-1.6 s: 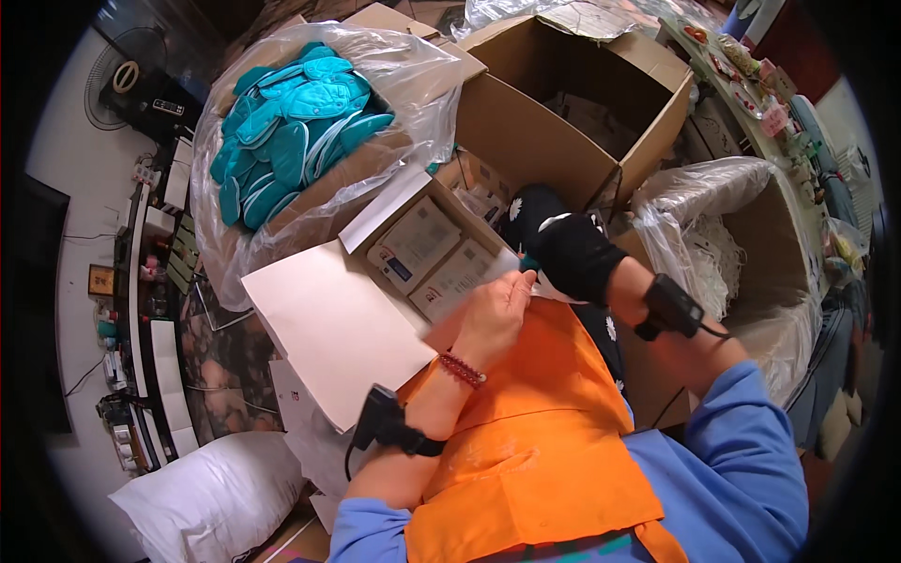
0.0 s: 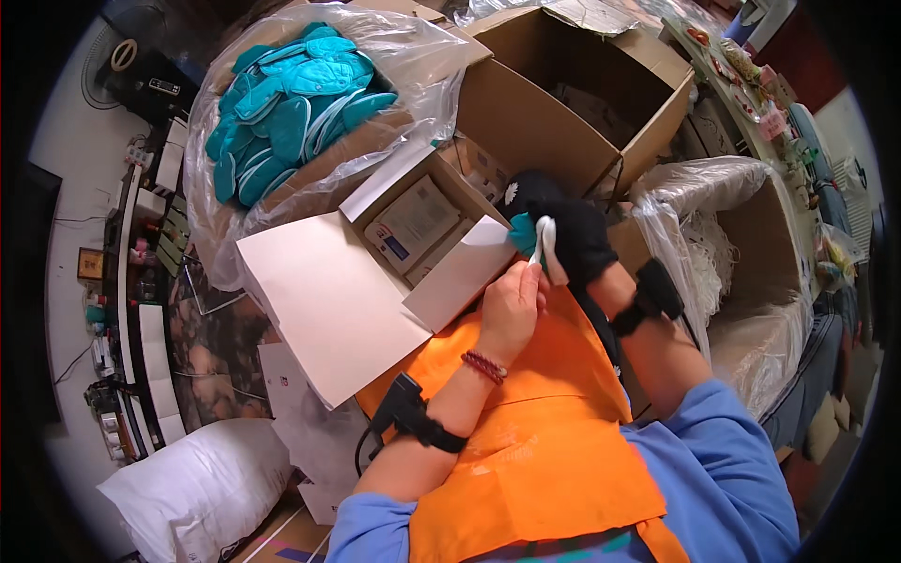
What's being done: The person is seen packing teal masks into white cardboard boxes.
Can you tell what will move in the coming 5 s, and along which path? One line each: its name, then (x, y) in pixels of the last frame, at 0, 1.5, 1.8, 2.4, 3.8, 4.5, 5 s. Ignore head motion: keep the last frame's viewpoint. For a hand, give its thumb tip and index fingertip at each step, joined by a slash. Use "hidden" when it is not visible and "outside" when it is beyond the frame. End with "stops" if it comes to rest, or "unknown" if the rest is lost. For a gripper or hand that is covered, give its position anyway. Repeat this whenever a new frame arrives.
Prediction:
bunch of teal masks: (522, 232) (547, 207) (549, 211) (583, 190) (528, 228) (585, 177) (546, 179)
left hand: (536, 263)/(541, 288) (551, 249)/(557, 269) (564, 277)/(563, 301) (528, 267)/(538, 276) (550, 269)/(534, 256) (527, 344)/(525, 353) (243, 357)/(259, 336)
right hand: (538, 223)/(533, 217) (565, 208)/(562, 202) (555, 211)/(563, 209) (600, 198)/(590, 186) (548, 240)/(551, 234) (586, 171)/(590, 173) (551, 151)/(543, 159)

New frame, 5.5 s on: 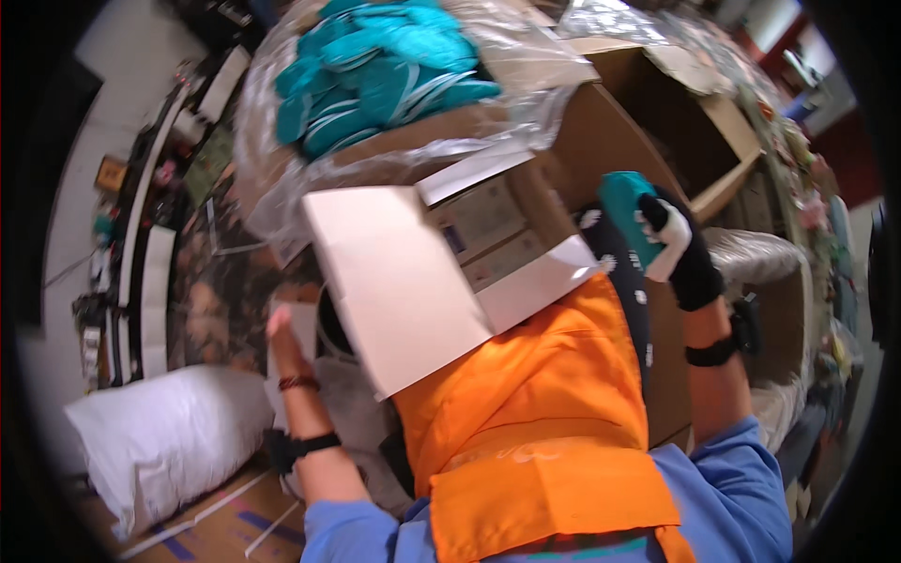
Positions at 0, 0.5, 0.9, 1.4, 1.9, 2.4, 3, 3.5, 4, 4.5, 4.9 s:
bunch of teal masks: (629, 214) (617, 254) (606, 285) (499, 194) (525, 205) (574, 297) (543, 321) (522, 325) (517, 313) (477, 235) (526, 283)
bunch of white ear straps: hidden hidden hidden hidden hidden hidden hidden hidden (537, 306) (570, 350) (580, 235)
left hand: (281, 307)/(283, 304) (548, 278)/(523, 226) (602, 296)/(586, 250) (471, 201)/(470, 192) (500, 237)/(490, 230) (581, 298)/(557, 268) (545, 248)/(523, 266) (533, 255)/(506, 273) (527, 233)/(506, 257) (465, 157)/(452, 181) (535, 192)/(507, 222)
right hand: (641, 201)/(636, 211) (640, 248)/(616, 246) (617, 280)/(588, 252) (672, 221)/(656, 210) (606, 234)/(595, 226) (591, 275)/(587, 250) (613, 243)/(620, 213) (560, 301)/(546, 280) (556, 349)/(562, 345) (564, 342)/(564, 325) (557, 261)/(550, 254)

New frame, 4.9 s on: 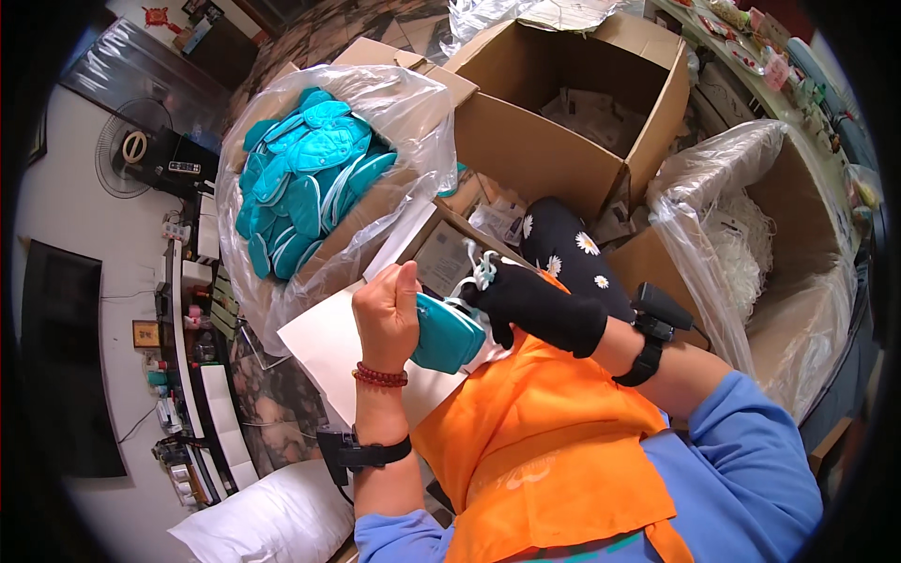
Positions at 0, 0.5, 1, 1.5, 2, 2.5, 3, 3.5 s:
bunch of teal masks: (445, 335) (430, 345) (391, 346) (442, 380) (480, 349) (471, 363) (452, 355) (445, 354)
bunch of white ear straps: (483, 267) (483, 367) (756, 199) hidden hidden hidden hidden hidden
bunch of white ear straps: hidden hidden (426, 292) (473, 308) (499, 300) (475, 309) (475, 348) (487, 309)
left hand: (409, 263)/(410, 292) (400, 274)/(411, 304) (341, 281)/(387, 299) (401, 286)/(456, 336) (395, 282)/(432, 293) (446, 288)/(436, 310) (433, 280)/(432, 296) (420, 274)/(423, 295)
right hand: (465, 305)/(466, 296) (484, 357)/(463, 356) (773, 218)/(771, 191) (457, 337)/(461, 324) (488, 325)/(496, 305) (496, 301)/(460, 266) (499, 385)/(499, 384) (501, 294)/(498, 285)

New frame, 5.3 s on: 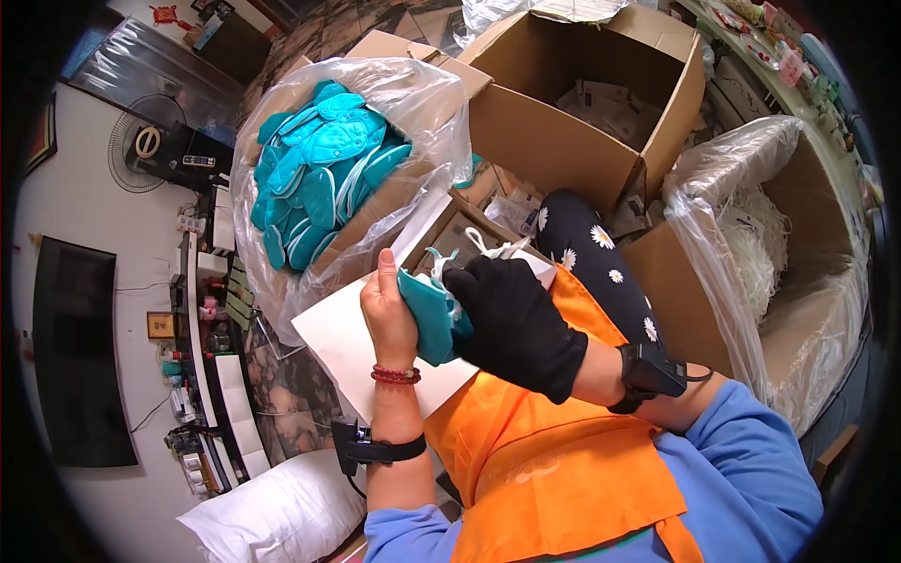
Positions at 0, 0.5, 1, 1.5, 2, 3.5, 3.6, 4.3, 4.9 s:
bunch of teal masks: (429, 317) (467, 338) (428, 295) (347, 211) (332, 142) stops
printed plastic mask wrapper: hidden hidden hidden hidden hidden hidden hidden (439, 258) (459, 270)
left hand: (379, 253)/(406, 293) (425, 262)/(447, 267) (375, 253)/(415, 264) (297, 208)/(320, 201) (449, 239)/(457, 250) (497, 309)/(486, 293) (496, 309)/(487, 294) (445, 309)/(413, 246) (442, 268)/(420, 265)
right hand: (453, 325)/(456, 289) (489, 274)/(485, 270) (749, 178)/(747, 159) (759, 258)/(758, 248) (627, 264)/(625, 257) (548, 312)/(546, 314) (548, 311)/(545, 312) (479, 272)/(469, 244) (463, 297)/(468, 264)

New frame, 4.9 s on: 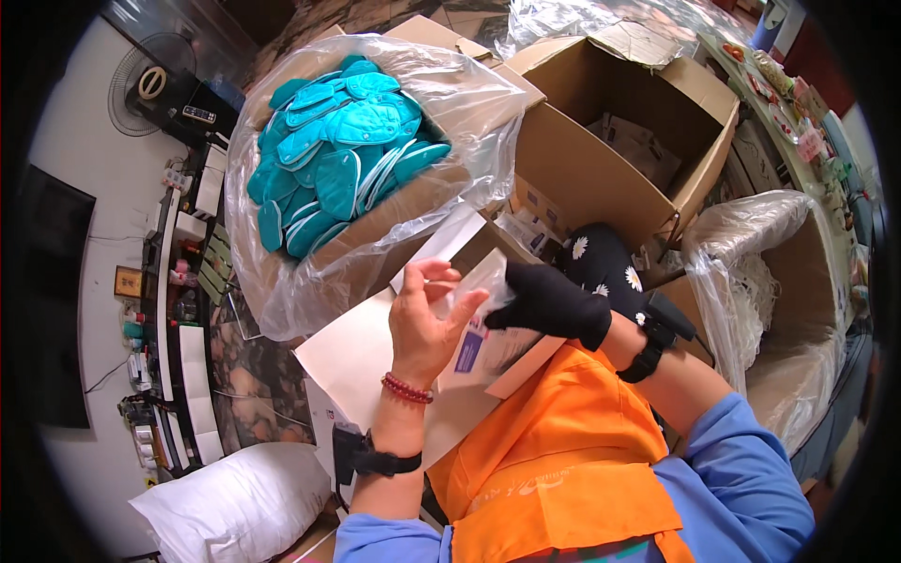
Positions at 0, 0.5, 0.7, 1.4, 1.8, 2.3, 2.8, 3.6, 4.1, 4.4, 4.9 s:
printed plastic mask wrapper: (487, 293) (488, 299) (487, 318) (602, 301) (543, 346) (526, 325) (523, 328) (529, 237) (651, 155) hidden hidden
printed plastic mask wrapper: (483, 345) (490, 343) (491, 344) (495, 357) (507, 364) (518, 337) (513, 340) (503, 312) (498, 300) (519, 276) (659, 114)
pair of teal masks: hidden hidden hidden hidden hidden hidden hidden (540, 239) (483, 256) (496, 227) (451, 271)
left hand: (478, 291)/(454, 283) (479, 295)/(467, 294) (488, 290)/(477, 293) (497, 280)/(489, 308) (472, 286)/(465, 305) (500, 330)/(500, 312) (524, 319)/(500, 284) (453, 296)/(474, 273) (414, 305)/(448, 283) (448, 289)/(462, 269) (443, 290)/(446, 282)
right hand: (489, 323)/(495, 288) (489, 315)/(491, 296) (486, 306)/(489, 294) (516, 344)/(517, 344) (510, 405)/(531, 401) (527, 295)/(520, 293) (502, 293)/(504, 290) (562, 267)/(569, 260) (692, 167)/(682, 170) (571, 259)/(575, 236) (706, 153)/(699, 150)

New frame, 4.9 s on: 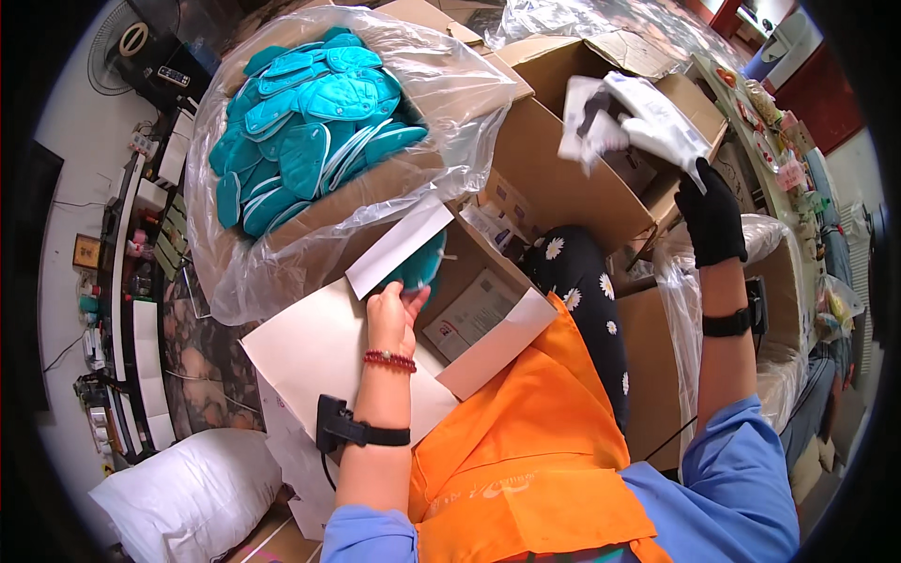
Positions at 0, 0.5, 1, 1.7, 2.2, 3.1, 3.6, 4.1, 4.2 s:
printed plastic mask wrapper: (472, 315) (477, 309) (489, 323) (473, 358) (487, 350) (499, 298) (638, 151) (606, 146) (606, 146)
pair of teal masks: (420, 263) (445, 273) stops
teal mask with white straps: hidden hidden hidden hidden hidden (491, 296) (440, 317) (492, 361) (504, 366)
left hand: (404, 280)/(407, 272) (461, 333)/(429, 303) (442, 321)/(443, 320) (471, 290)/(456, 313) (443, 287)/(427, 285) (476, 313)/(472, 298) (438, 333)/(431, 321) (472, 374)/(476, 359) (477, 377)/(488, 361)
right hand: (694, 169)/(687, 165) (515, 321)/(510, 288) (534, 361)/(521, 338) (477, 328)/(485, 326) (515, 323)/(522, 320) (552, 296)/(545, 265) (672, 185)/(670, 183) (474, 269)/(463, 261) (442, 266)/(434, 255)

